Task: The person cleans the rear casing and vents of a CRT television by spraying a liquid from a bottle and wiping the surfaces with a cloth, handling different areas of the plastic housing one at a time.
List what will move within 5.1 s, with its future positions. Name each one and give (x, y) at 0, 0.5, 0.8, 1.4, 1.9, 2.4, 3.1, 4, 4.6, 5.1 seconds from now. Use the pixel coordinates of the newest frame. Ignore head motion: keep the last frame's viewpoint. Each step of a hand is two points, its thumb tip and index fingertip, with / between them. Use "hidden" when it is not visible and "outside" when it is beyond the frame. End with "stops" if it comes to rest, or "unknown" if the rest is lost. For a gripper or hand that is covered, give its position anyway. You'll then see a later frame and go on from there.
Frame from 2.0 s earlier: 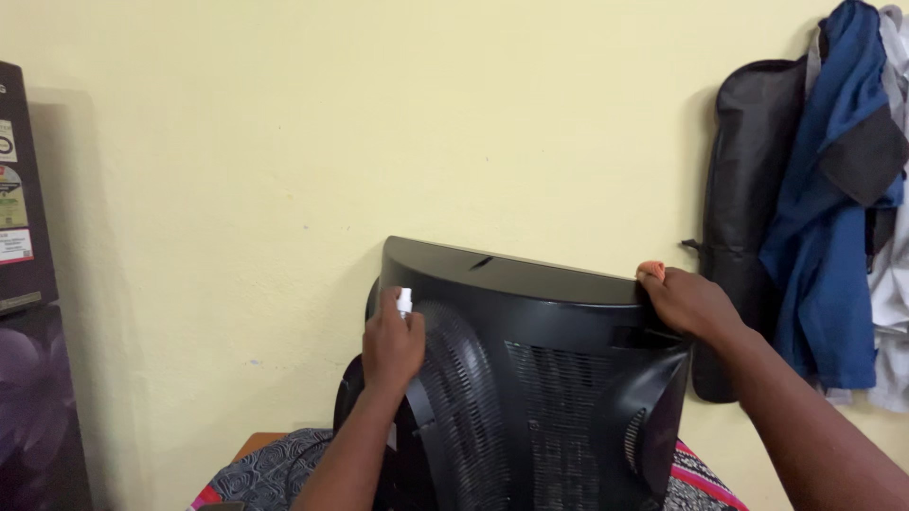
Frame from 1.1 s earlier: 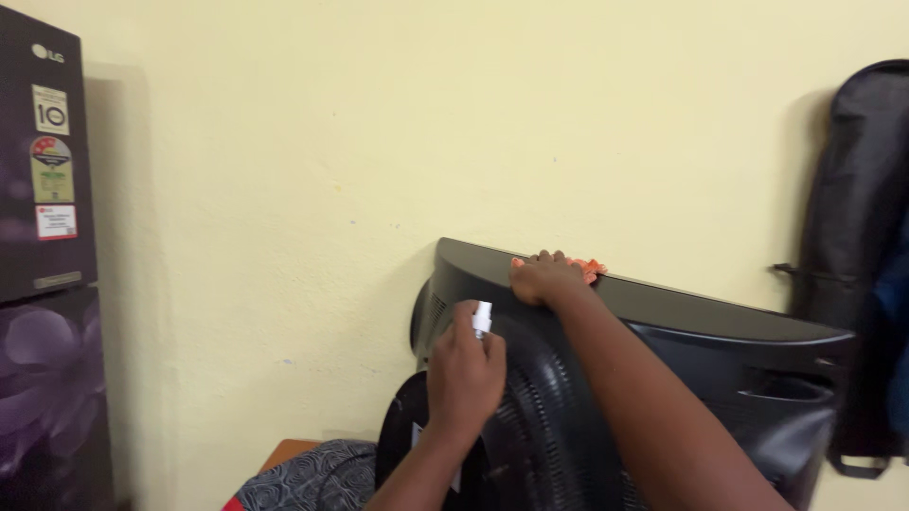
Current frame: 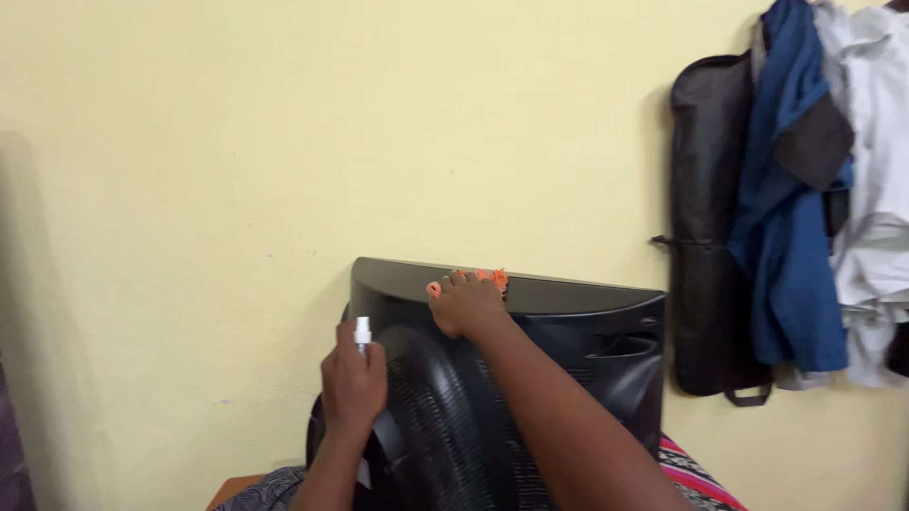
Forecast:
small white spray bottle: (362, 341) (364, 339) (364, 341) (373, 333) (369, 328) (359, 338) (358, 338) (404, 370) (463, 372) (476, 366)
orange cleaning cloth: (477, 282) (619, 296) (622, 292) (435, 264) (394, 266) (464, 279) (600, 281) (653, 358) (657, 360) (662, 384)
left hand: (372, 342)/(358, 327) (372, 341)/(357, 327) (371, 341)/(359, 325) (380, 336)/(372, 321) (377, 330)/(367, 316) (368, 338)/(354, 324) (370, 340)/(353, 328) (418, 363)/(410, 341) (475, 362)/(467, 338) (493, 341)/(491, 362)
right hand: (438, 299)/(447, 282) (578, 299)/(587, 279) (571, 294)/(585, 275) (392, 269)/(403, 263) (359, 286)/(364, 273) (420, 293)/(424, 281) (564, 286)/(568, 268) (624, 388)/(629, 338) (630, 391)/(642, 341) (631, 421)/(650, 372)

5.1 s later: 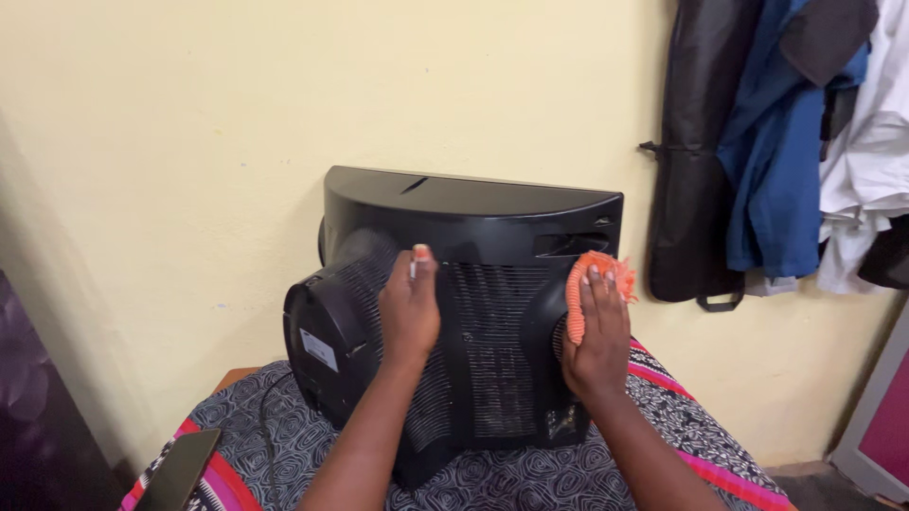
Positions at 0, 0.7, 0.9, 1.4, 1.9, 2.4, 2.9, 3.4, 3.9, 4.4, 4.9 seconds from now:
small white spray bottle: (413, 270) (441, 279) (443, 279) (513, 297) (571, 303) (588, 245) (451, 274) (339, 240) (350, 244) stops
orange cleaning cloth: (596, 288) (593, 293) (592, 294) (629, 350) (644, 352) (653, 355) (656, 351) (638, 293) (594, 213) (489, 225) (383, 213)
left hand: (426, 246)/(432, 267) (453, 247)/(458, 302) (461, 256)/(453, 298) (535, 278)/(512, 304) (593, 295)/(561, 304) (608, 235)/(571, 252) (467, 248)/(453, 279) (360, 230)/(342, 249) (363, 243)/(344, 255) stops
right hand: (566, 322)/(585, 277) (573, 329)/(579, 280) (575, 329)/(579, 281) (653, 348)/(639, 341) (675, 350)/(653, 338) (687, 354)/(662, 344) (686, 347)/(662, 327) (633, 290)/(635, 257) (567, 224)/(614, 190) (448, 253)/(467, 203) (366, 258)/(356, 225)

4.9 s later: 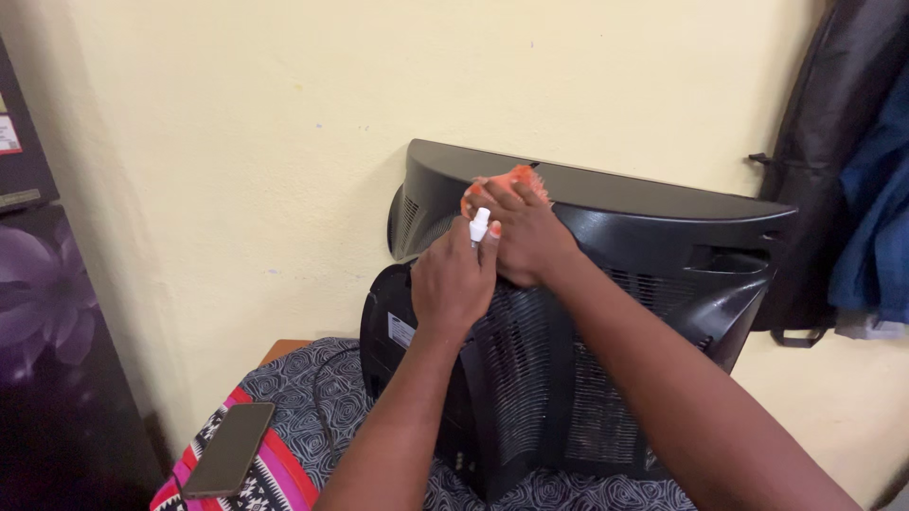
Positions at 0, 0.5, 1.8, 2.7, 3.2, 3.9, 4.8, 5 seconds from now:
orange cleaning cloth: (507, 199) (549, 248) (522, 210) (666, 250) (586, 224) (752, 287) (747, 300) (742, 266)
right hand: (482, 248)/(472, 208) (528, 304)/(517, 244) (488, 257)/(486, 215) (595, 280)/(636, 225) (550, 260)/(549, 202) (710, 303)/(746, 261) (698, 322)/(748, 278) (707, 262)/(766, 236)

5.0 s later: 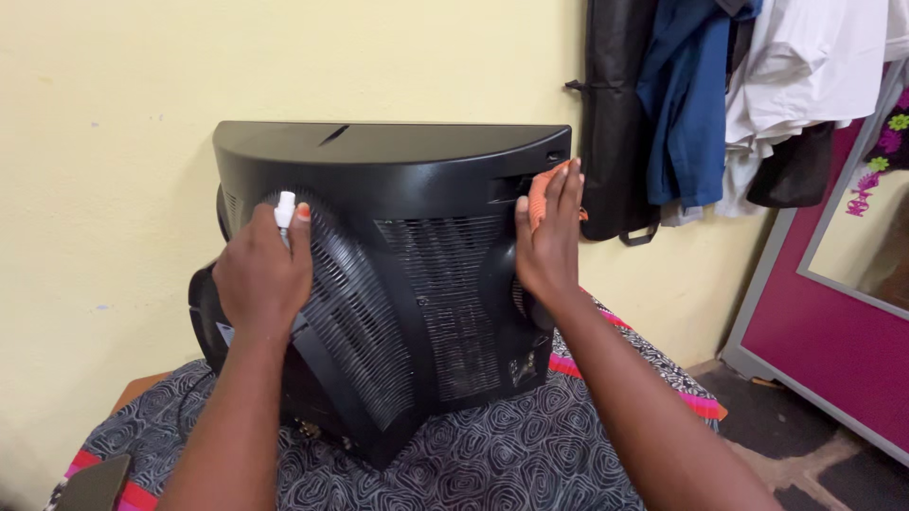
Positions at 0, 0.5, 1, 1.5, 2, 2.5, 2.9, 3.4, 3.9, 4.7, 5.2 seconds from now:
orange cleaning cloth: (550, 196) (475, 288) (625, 140) (514, 167) (336, 169) (382, 200) (517, 197) (538, 202) (462, 223) (452, 244) (540, 238)
right hand: (521, 199)/(564, 165) (463, 338)/(447, 292) (625, 143)/(625, 121) (455, 188)/(487, 132) (304, 212)/(295, 155) (359, 256)/(340, 194) (486, 244)/(481, 185) (496, 242)/(508, 188) (427, 276)/(426, 207) (451, 307)/(413, 251) (508, 273)/(523, 221)

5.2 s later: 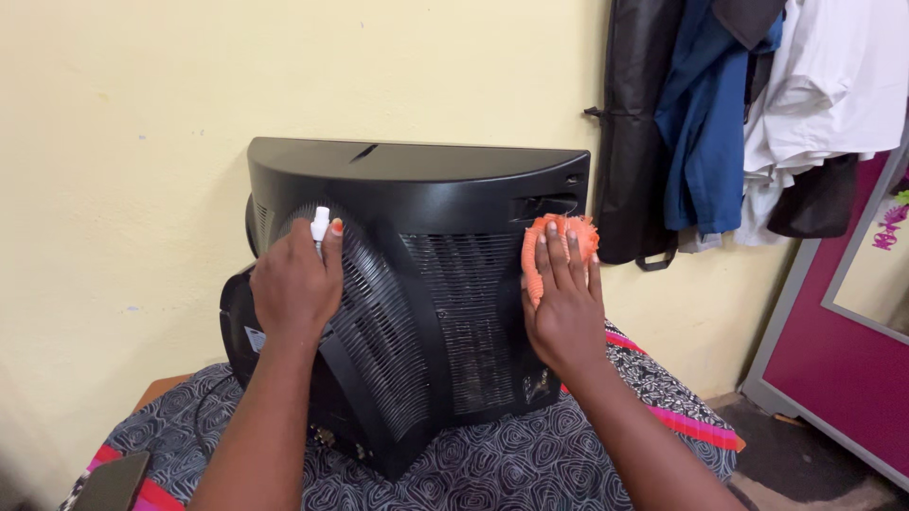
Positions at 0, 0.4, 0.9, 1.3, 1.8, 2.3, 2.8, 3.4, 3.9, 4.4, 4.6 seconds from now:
small white spray bottle: (320, 229) (320, 228) (317, 226) (309, 262) (441, 484) (475, 482) (239, 221) (215, 220) (232, 217) (181, 230) (184, 247)
orange cleaning cloth: (558, 251) (570, 227) (504, 270) (384, 233) (375, 240) (376, 228) (402, 193) (307, 249) (373, 211) (309, 271) (325, 296)
left hand: (335, 224)/(311, 248) (339, 223)/(313, 244) (336, 220)/(315, 243) (267, 232)/(272, 244) (328, 305)/(302, 279) (455, 494)/(464, 464) (263, 224)/(247, 214) (242, 225)/(222, 217) (259, 226)/(243, 216) (214, 243)/(185, 215) (212, 250)/(198, 237)
right hand: (526, 284)/(542, 234) (541, 237)/(577, 201) (456, 301)/(483, 250) (358, 277)/(350, 224) (346, 284)/(344, 234) (351, 276)/(347, 223) (375, 236)/(368, 187) (293, 277)/(274, 248) (350, 257)/(347, 207) (294, 312)/(279, 264) (314, 342)/(295, 289)

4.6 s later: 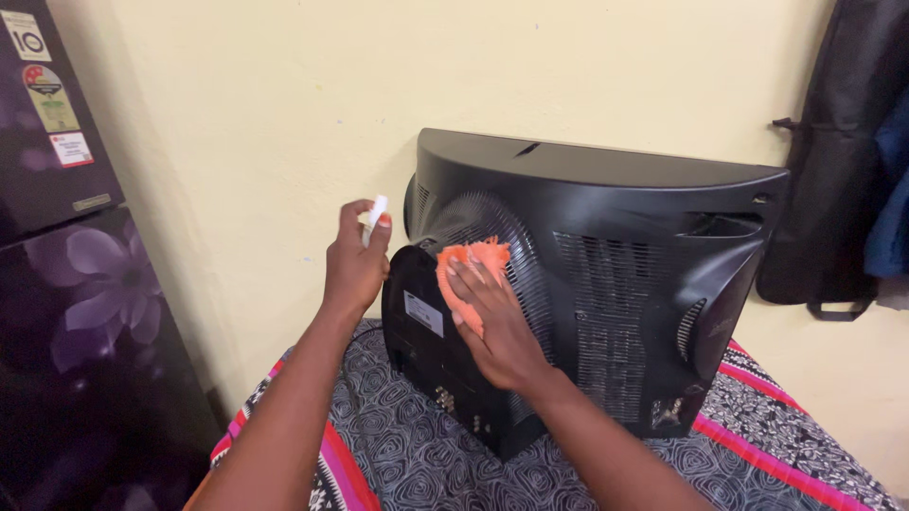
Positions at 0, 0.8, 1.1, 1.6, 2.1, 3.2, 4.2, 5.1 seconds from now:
small white spray bottle: (374, 220) (448, 250) (455, 255) (463, 266) (454, 247) (538, 246) (402, 246) (408, 198)
orange cleaning cloth: (472, 278) (521, 333) (522, 333) (523, 335) (525, 334) (533, 350) (530, 247) (424, 256)
left hand: (387, 226)/(377, 213) (463, 235)/(431, 254) (470, 240)/(439, 261) (472, 248)/(461, 275) (466, 240)/(443, 255) (551, 237)/(519, 242) (424, 217)/(418, 236) (402, 178)/(409, 206)
right hand: (457, 318)/(448, 268) (503, 372)/(501, 322) (504, 373)/(503, 322) (505, 375)/(503, 325) (507, 374)/(504, 325) (514, 391)/(514, 341) (504, 256)/(515, 213) (409, 267)/(409, 230)

